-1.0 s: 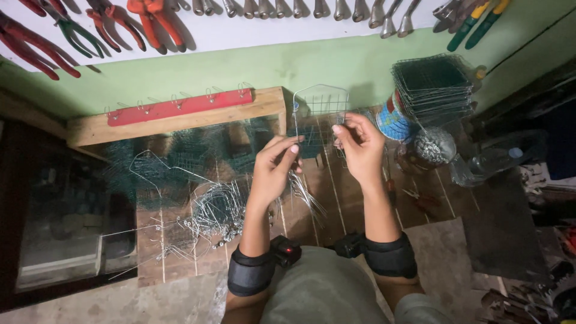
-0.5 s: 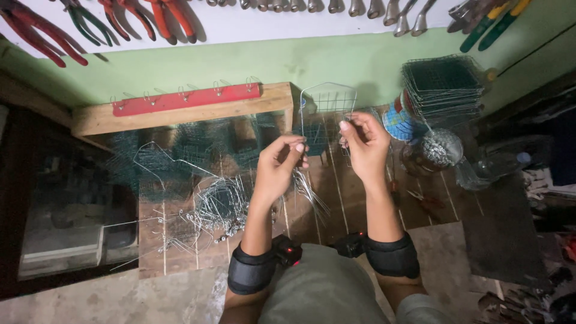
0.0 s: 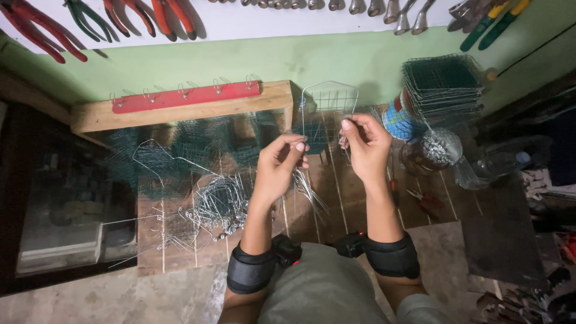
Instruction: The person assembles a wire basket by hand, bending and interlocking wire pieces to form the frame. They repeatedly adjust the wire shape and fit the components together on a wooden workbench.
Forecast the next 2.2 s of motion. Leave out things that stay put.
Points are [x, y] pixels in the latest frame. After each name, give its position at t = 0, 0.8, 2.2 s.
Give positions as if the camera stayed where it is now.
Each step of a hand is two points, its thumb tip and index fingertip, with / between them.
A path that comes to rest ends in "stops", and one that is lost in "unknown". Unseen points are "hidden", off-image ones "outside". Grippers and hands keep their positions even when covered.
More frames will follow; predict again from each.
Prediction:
bent wire basket frame with mesh: [328, 116] [322, 115] [315, 113]
left hand: [300, 146]/[305, 140] [296, 144]/[300, 139] [290, 142]/[293, 139]
right hand: [345, 123]/[347, 120] [340, 130]/[341, 117] [339, 129]/[334, 115]

